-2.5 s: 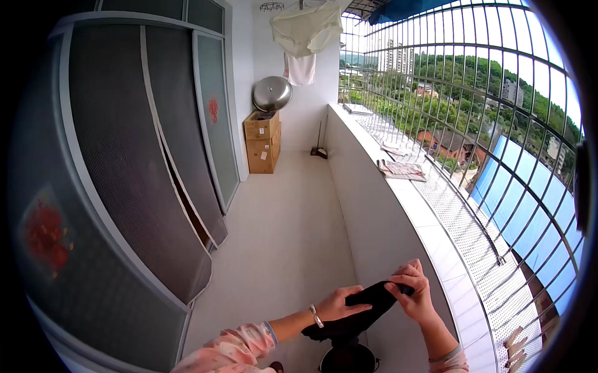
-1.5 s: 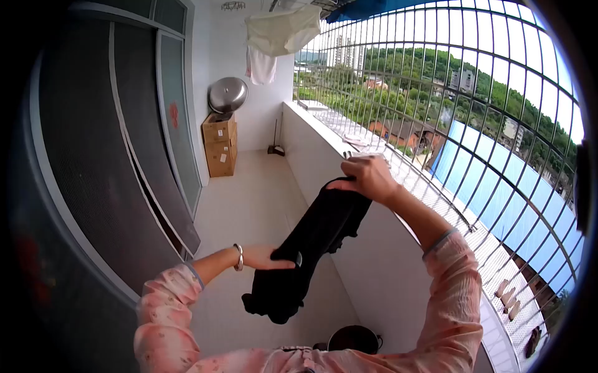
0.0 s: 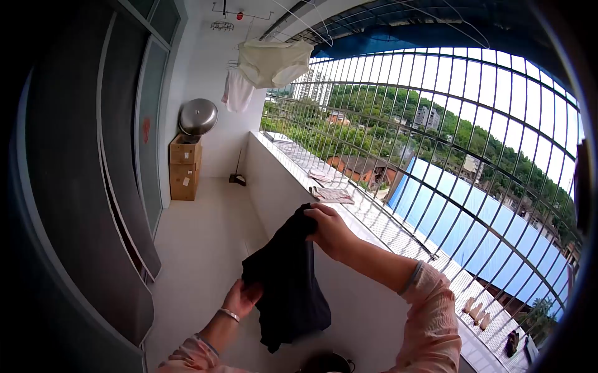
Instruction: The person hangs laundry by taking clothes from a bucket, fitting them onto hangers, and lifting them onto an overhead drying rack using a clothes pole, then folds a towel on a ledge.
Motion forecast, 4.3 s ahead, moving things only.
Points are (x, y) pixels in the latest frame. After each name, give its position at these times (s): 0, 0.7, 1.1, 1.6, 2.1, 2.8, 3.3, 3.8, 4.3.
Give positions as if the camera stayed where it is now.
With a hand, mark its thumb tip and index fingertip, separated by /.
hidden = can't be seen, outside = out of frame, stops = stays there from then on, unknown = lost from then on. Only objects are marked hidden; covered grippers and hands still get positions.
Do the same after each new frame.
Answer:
black T-shirt: (288, 284) (234, 324) (226, 331) hidden hidden (286, 314) (296, 298) (303, 307) (312, 311)
metal wire hanger: (448, 23) hidden hidden hidden hidden (353, 269) (319, 290) (320, 285) (315, 297)
left hand: (242, 280)/(251, 279) (220, 287)/(220, 288) (219, 299)/(213, 296) unknown
right hand: (306, 210)/(300, 210) (496, 76)/(492, 74) (405, 86)/(407, 79) unknown

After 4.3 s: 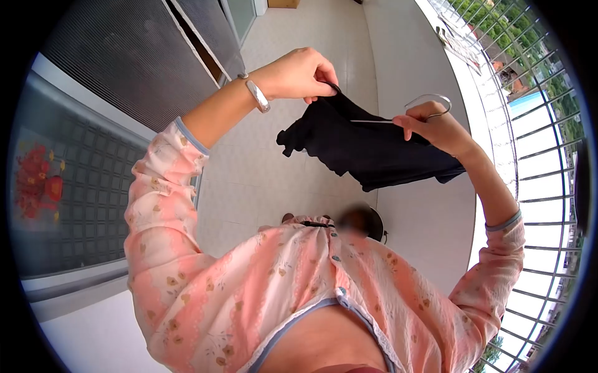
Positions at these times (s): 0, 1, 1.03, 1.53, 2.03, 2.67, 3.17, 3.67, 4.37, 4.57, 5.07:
black T-shirt: (372, 149) (359, 164) (360, 161) (410, 167) (382, 153) (377, 135) (351, 125) (362, 97) (433, 89) (442, 80) (444, 46)
metal wire hanger: (388, 121) (423, 146) (423, 145) (421, 125) (398, 107) (388, 66) (374, 63) (404, 60) (433, 60) (447, 57) (438, 22)
left hand: (332, 91)/(329, 88) (309, 96)/(311, 94) (313, 94)/(316, 91) (404, 117)/(395, 108) (379, 82)/(405, 79) (372, 47)/(397, 41) (345, 33)/(363, 24) outside (381, 29)/(388, 24) (399, 30)/(397, 27) outside
right hand: (397, 118)/(412, 136) (437, 137)/(437, 160) (436, 135)/(436, 159) (424, 114)/(420, 129) (433, 139)/(422, 143) (473, 137)/(464, 128) (467, 127)/(466, 130) (487, 101)/(491, 91) (477, 111)/(488, 112) (483, 104)/(493, 105) (501, 96)/(499, 95)

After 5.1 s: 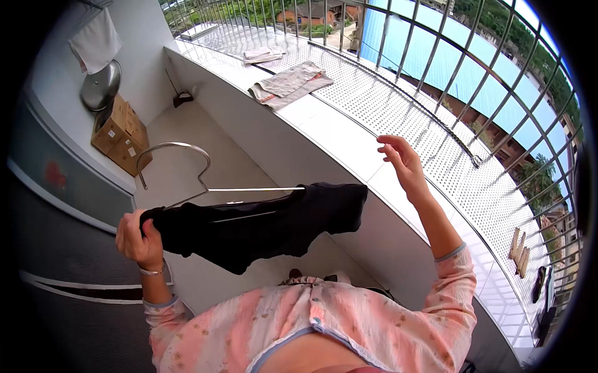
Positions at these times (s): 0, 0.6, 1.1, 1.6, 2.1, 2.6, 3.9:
black T-shirt: (257, 228) (230, 172) (242, 174) (217, 181) (240, 196) (339, 259) (477, 361)
metal wire hanger: (215, 198) (164, 157) (187, 139) (189, 153) (228, 152) (344, 209) hidden
long metal clothes pole: (406, 93) (385, 87) (406, 102) (446, 139) (480, 257) (424, 371) (437, 368)
left hand: (149, 213)/(140, 209) (117, 195)/(112, 196) (141, 174)/(135, 176) (141, 171)/(135, 172) (171, 155)/(165, 153) (265, 192)/(259, 184) (541, 300)/(538, 275)
right hand: (387, 147)/(381, 139) (427, 118)/(429, 110) (439, 122)/(439, 122) (502, 207)/(507, 204) (510, 345)/(514, 345) unknown

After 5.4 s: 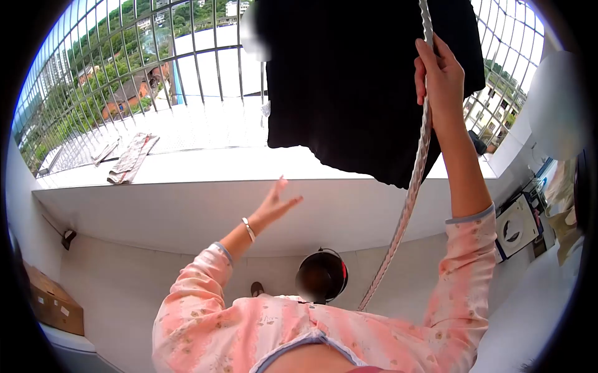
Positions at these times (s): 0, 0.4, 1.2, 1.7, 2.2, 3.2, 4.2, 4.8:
black T-shirt: (355, 84) (293, 20) (289, 3) outside outside outside (312, 29) (312, 29)
long metal clothes pole: (420, 159) (352, 72) (357, 75) (367, 63) (391, 47) (406, 14) (336, 56) (287, 124)
left hand: (301, 198)/(283, 176) (353, 160)/(362, 165) (274, 44)/(250, 34) (304, 19)/(317, 29) outside outside (279, 76)/(279, 77) (225, 153)/(228, 153)
right hand: (418, 43)/(420, 32) outside (342, 145)/(349, 140) (356, 111)/(364, 104) (389, 55)/(396, 48) (415, 31)/(420, 21) (395, 127)/(398, 121) (316, 129)/(317, 126)

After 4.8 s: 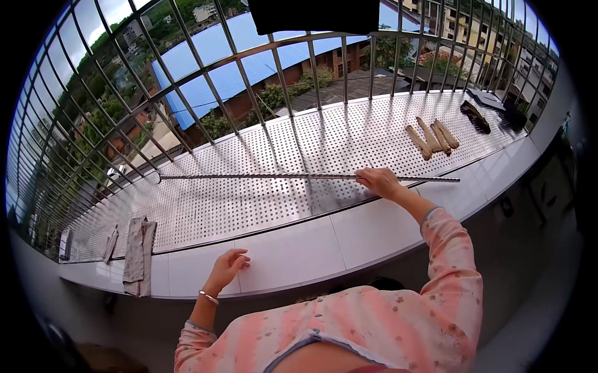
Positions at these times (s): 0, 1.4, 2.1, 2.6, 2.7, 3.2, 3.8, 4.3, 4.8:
long metal clothes pole: (313, 176) (351, 167) stops
orange-brown garment: hidden hidden hidden (391, 320) (390, 328) (431, 327) (472, 347) (491, 357) (453, 351)
left hand: (243, 258)/(247, 252) (360, 317)/(360, 315) (377, 305)/(381, 301) (384, 320)/(388, 315) (381, 330)/(388, 326) (416, 305)/(412, 298) (470, 342)/(484, 318) (538, 302)/(546, 288) (481, 304)/(488, 290)
right hand: (359, 180)/(359, 173) (366, 359)/(363, 357) (354, 369)/(351, 368) (378, 340)/(368, 340) (395, 333)/(383, 328) (426, 342)/(427, 331) (510, 344)/(510, 331) unknown

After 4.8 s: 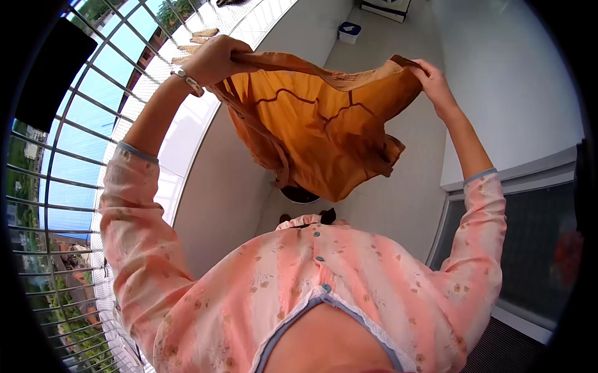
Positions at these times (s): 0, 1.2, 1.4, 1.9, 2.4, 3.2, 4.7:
orange-brown garment: (318, 126) (210, 166) (195, 146) (302, 67) (352, 85) (383, 78) (275, 198)
metal wire hanger: hidden hidden hidden hidden hidden outside (288, 72)
left hand: (253, 69)/(249, 56) (238, 98)/(235, 92) (218, 69)/(212, 70) outside (299, 4)/(290, 2) outside (218, 192)/(230, 187)
right hand: (415, 66)/(408, 63) (462, 103)/(462, 99) (494, 79)/(495, 79) unknown

